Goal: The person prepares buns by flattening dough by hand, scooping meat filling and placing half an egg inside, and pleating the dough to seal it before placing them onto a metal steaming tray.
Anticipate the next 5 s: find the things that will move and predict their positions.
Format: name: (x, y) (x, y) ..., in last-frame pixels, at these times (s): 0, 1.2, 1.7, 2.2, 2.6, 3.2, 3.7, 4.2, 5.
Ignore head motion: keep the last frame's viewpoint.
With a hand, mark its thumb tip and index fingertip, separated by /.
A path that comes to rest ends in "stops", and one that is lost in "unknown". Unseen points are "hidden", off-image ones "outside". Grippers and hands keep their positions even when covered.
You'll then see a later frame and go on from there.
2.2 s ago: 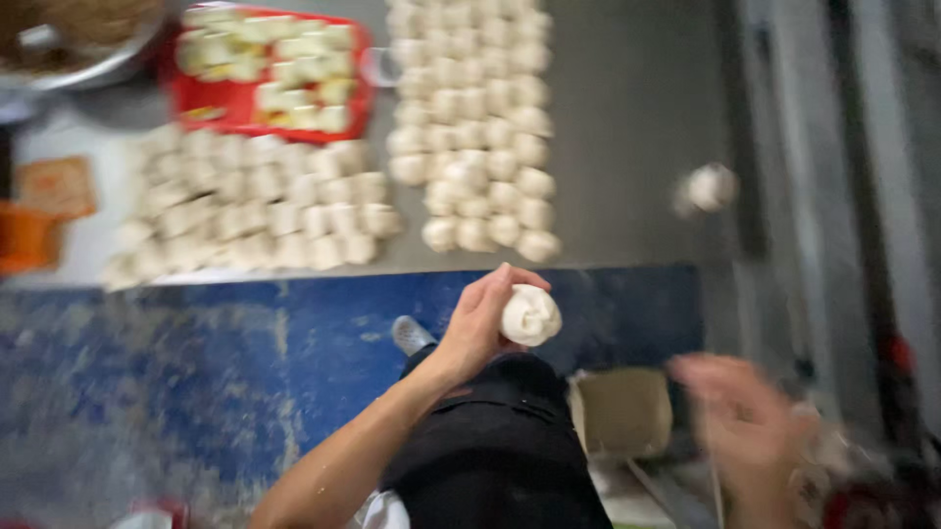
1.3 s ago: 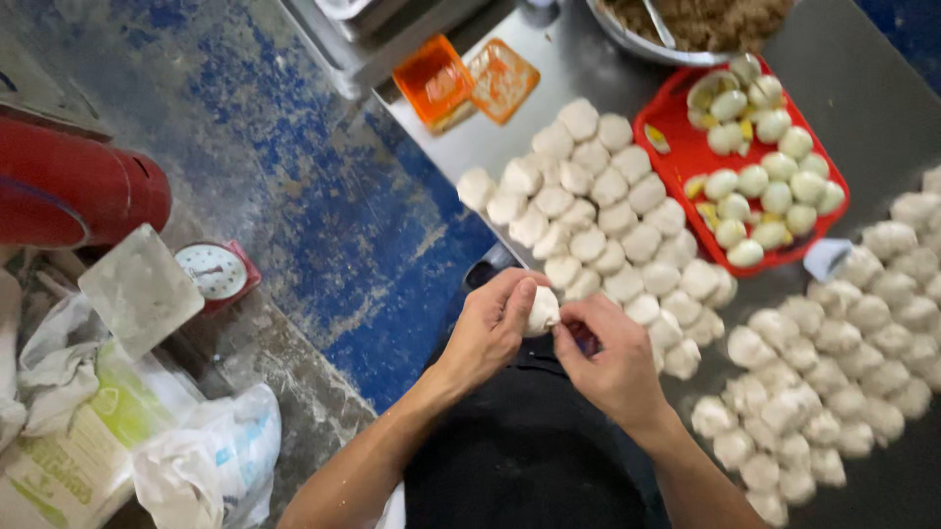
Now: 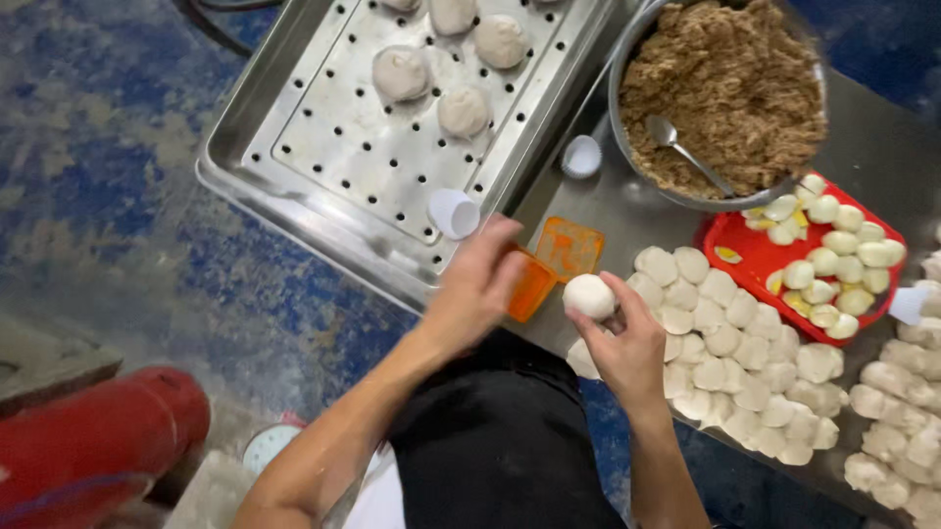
pleated white bun: (588, 297) (485, 207) (485, 159) (376, 100) (380, 67) stops
stack of white paper liners: (453, 213) (423, 217) (381, 218) (381, 218) (381, 218) (429, 198) (671, 241) (654, 265) (654, 265)
white paper liner: hidden (443, 214) (450, 166) (352, 106) (374, 65) stops
left hand: (517, 266)/(514, 233) (390, 213)/(392, 202) (447, 252)/(467, 219) (296, 344)/(329, 319) (402, 306)/(428, 291) (573, 474)/(601, 452) outside (848, 516)/outside (503, 333)/(506, 338)
right hand: (573, 319)/(602, 281) (462, 210)/(471, 180) (462, 165)/(470, 135) (363, 128)/(345, 68) (410, 150)/(410, 88) (425, 220)/(427, 175) (663, 250)/(694, 223) (607, 221)/(606, 221) (617, 293)/(619, 285)

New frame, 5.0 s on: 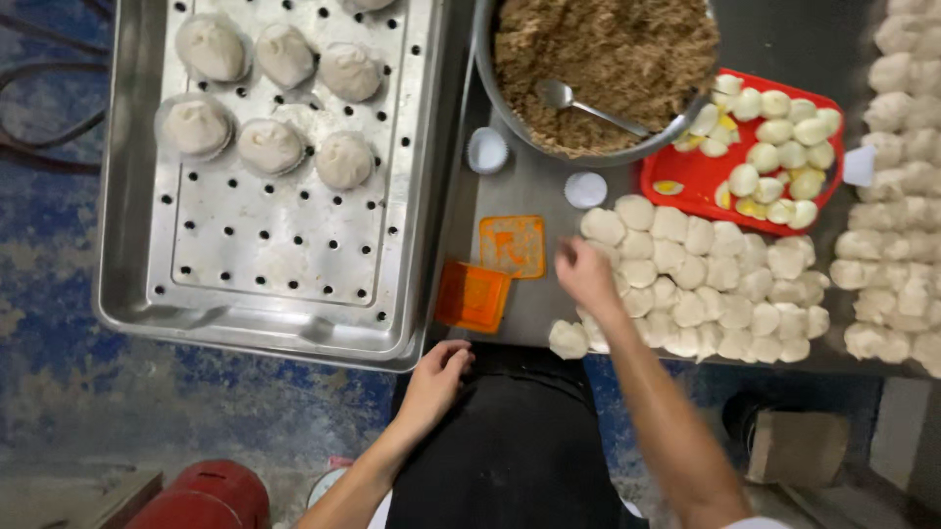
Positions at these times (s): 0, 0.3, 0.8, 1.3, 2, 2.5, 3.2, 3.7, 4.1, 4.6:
orange plastic container: (472, 297) (476, 292) (498, 275) (492, 234) stops
orange plastic lid: (512, 245) (512, 245) (507, 234) (501, 195) stops
white dough piece: (568, 339) (568, 339) (568, 339) (568, 339) (518, 320) (576, 325) (708, 347) (701, 291) (680, 243) (635, 199)
left hand: (465, 347)/(472, 344) (466, 328)/(453, 321) (475, 304)/(469, 295) (459, 284)/(476, 281) (537, 305)/(540, 289) (575, 298)/(573, 298) (683, 268)/(720, 202) (739, 195)/(740, 166) (591, 140)/(615, 145) (657, 168)/(668, 160)
right hand: (560, 247)/(559, 235) (522, 269)/(522, 257) (545, 259)/(553, 245) (538, 242)/(540, 230) (513, 302)/(500, 303) (613, 339)/(605, 316) (893, 372)/(847, 290) (883, 251)/(864, 133) (747, 244)/(770, 228) (695, 201)/(720, 131)

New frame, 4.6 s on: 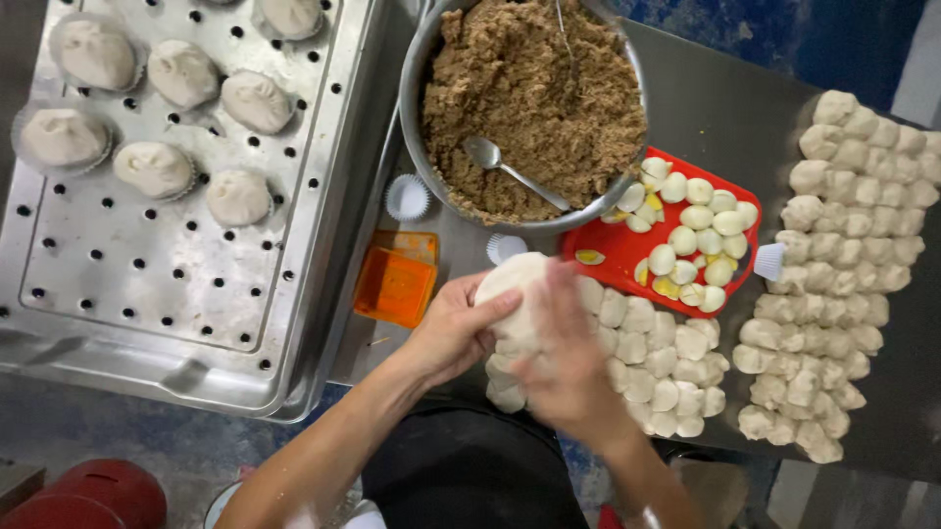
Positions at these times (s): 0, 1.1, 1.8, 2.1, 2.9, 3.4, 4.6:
white dough piece: (515, 297) (418, 221) (457, 220) (464, 164) (428, 207) (384, 195) (441, 195)
metal spoon: (515, 173) (489, 167) (508, 201) (504, 194) (495, 198) (463, 208) (516, 187)
left hand: (511, 293)/(531, 279) (417, 217)/(421, 206) (440, 202)/(463, 199) (441, 152)/(466, 146) (425, 190)/(434, 185) (383, 178)/(390, 174) (426, 173)/(440, 164)
right hand: (524, 347)/(553, 284) (497, 192)/(493, 178) (529, 212)/(514, 200) (541, 249)/(532, 216) (521, 220)/(510, 209) (480, 216)/(471, 204) (535, 233)/(535, 207)

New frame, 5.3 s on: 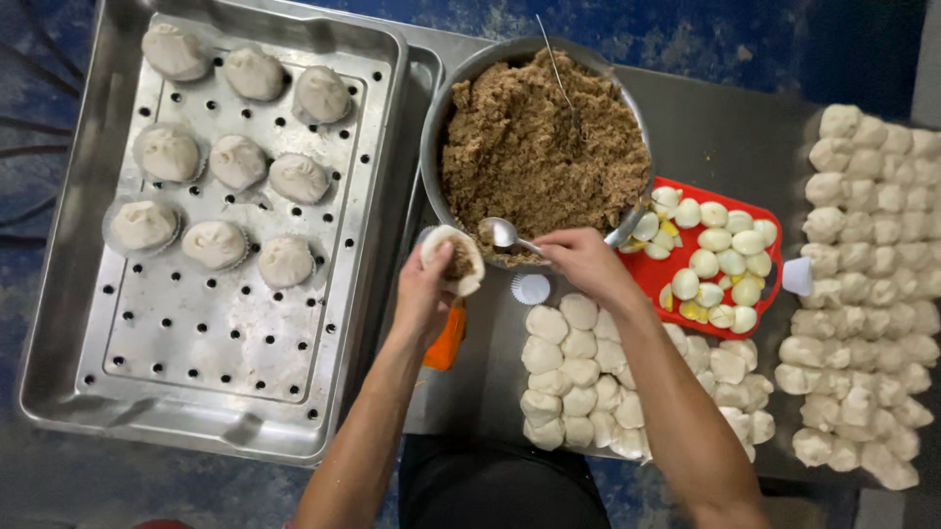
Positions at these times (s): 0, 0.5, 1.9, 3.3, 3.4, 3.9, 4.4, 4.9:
white dough piece: (453, 260) (468, 229) (568, 317) (636, 327) (643, 334) (662, 357) (645, 355) (623, 357)
metal spoon: (515, 238) (516, 227) (547, 220) stops
boiled egg wedge: (611, 286) (611, 286) (629, 276) (631, 334) (634, 341) (650, 348) hidden hidden
left hand: (447, 244)/(454, 234) (468, 213)/(470, 204) (579, 311)/(575, 295) (639, 341)/(635, 303) (646, 349)/(646, 314) (665, 359)/(670, 323) (627, 364)/(656, 333) (618, 356)/(631, 320)
right hand: (541, 246)/(532, 243) (539, 289)/(533, 260) (624, 281)/(623, 267) (662, 351)/(679, 338) (673, 364)/(677, 329) (683, 367)/(693, 353) (660, 374)/(666, 332) (636, 376)/(645, 358)

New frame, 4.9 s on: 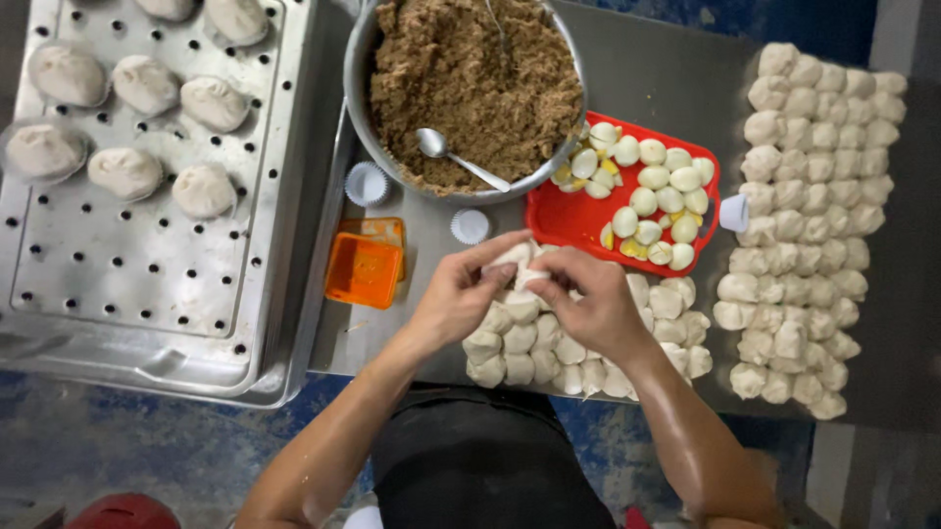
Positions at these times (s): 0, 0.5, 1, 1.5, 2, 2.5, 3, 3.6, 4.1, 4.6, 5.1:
stack of white paper liners: (469, 225) (469, 225) (469, 225) (469, 225) (469, 225) (469, 225) (469, 225) (428, 240) (399, 257) (408, 250) (408, 250)
white dough piece: (519, 270) (533, 250) (539, 280) (557, 296) (535, 290) (535, 320) (486, 285) (448, 228) (489, 229) (468, 273) (408, 317)
white paper liner: hidden hidden hidden hidden hidden hidden hidden (431, 238) (466, 234) (456, 286) (396, 310)
left hand: (516, 271)/(531, 236) (500, 259)/(516, 231) (510, 323)/(526, 264) (563, 322)/(596, 288) (534, 287)/(569, 282) (540, 320)/(556, 312) (459, 302)/(439, 270) (401, 263)/(423, 248) (397, 249)/(426, 247) (455, 335)/(470, 310) (376, 333)/(407, 333)
right hand: (528, 286)/(535, 266) (540, 274)/(557, 250) (569, 291)/(566, 278) (599, 325)/(597, 305) (590, 313)/(598, 291) (564, 345)/(563, 333) (487, 327)/(482, 289) (443, 253)/(437, 227) (493, 254)/(482, 232) (454, 296)/(468, 258) (488, 252)/(499, 239)

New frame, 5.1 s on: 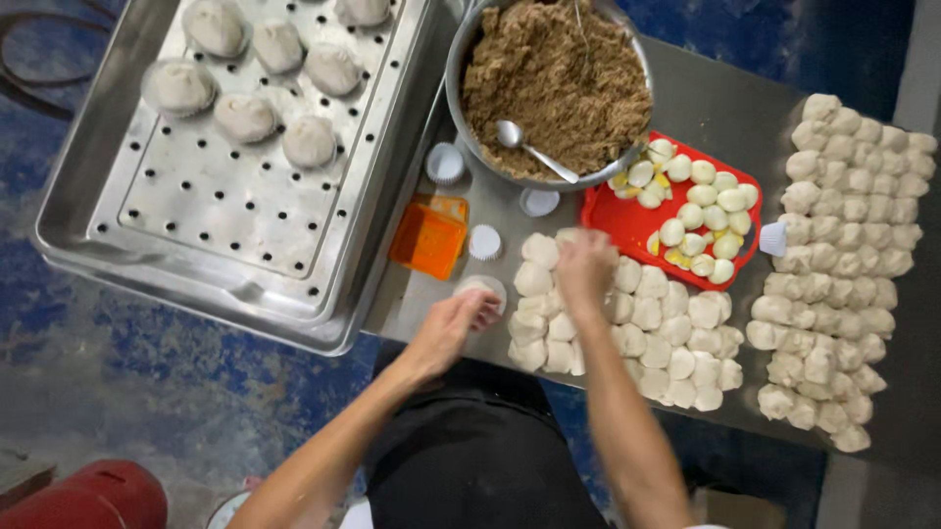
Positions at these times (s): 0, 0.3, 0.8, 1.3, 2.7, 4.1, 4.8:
metal spoon: (535, 150) (535, 150) (535, 150) (535, 150) (497, 119) (530, 150) (511, 168)
white dough piece: (573, 242) (572, 233) (589, 291) (542, 264) (460, 162) (457, 136) (486, 157)
left hand: (475, 293)/(497, 301) (528, 250)/(548, 250) (544, 214)/(600, 182) (538, 183)/(608, 161) (456, 141)/(462, 138) (435, 91)/(456, 99) (466, 117)/(483, 114)
right hand: (562, 244)/(572, 234) (573, 236)/(587, 235) (666, 282)/(681, 225) (592, 212)/(608, 143) (523, 139)/(506, 111) (566, 159)/(559, 143) (539, 174)/(533, 149)

